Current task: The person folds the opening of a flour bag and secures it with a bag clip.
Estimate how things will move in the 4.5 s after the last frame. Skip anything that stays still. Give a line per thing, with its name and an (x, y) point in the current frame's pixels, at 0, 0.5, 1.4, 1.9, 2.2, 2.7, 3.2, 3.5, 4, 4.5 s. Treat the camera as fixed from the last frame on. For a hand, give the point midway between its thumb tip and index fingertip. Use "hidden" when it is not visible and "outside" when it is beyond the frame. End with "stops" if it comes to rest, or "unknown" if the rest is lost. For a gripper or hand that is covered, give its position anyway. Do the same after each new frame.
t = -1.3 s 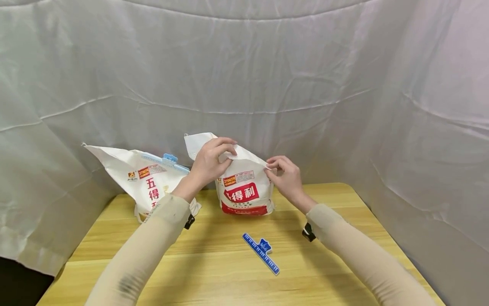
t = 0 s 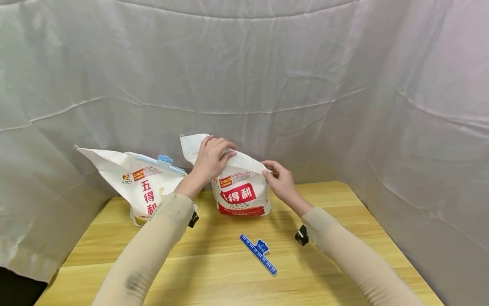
right hand: (264, 167) (263, 168) (271, 172) (273, 186) (272, 197) (265, 218) (260, 235) (261, 243) stops

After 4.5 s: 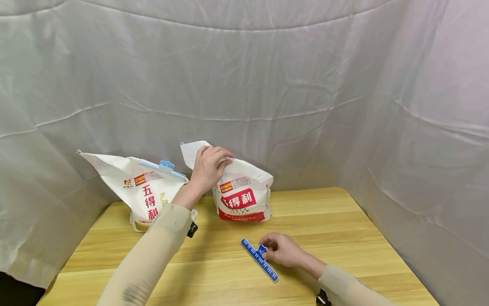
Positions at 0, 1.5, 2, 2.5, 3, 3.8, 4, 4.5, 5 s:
dark blue bag clip: (260, 259) (262, 238) (262, 224) (262, 209) (263, 200) (266, 182) (266, 180) (265, 171) (263, 162)
right hand: (263, 250) (268, 230) (270, 218) (271, 205) (272, 196) (275, 179) (275, 175) (273, 166) (271, 159)

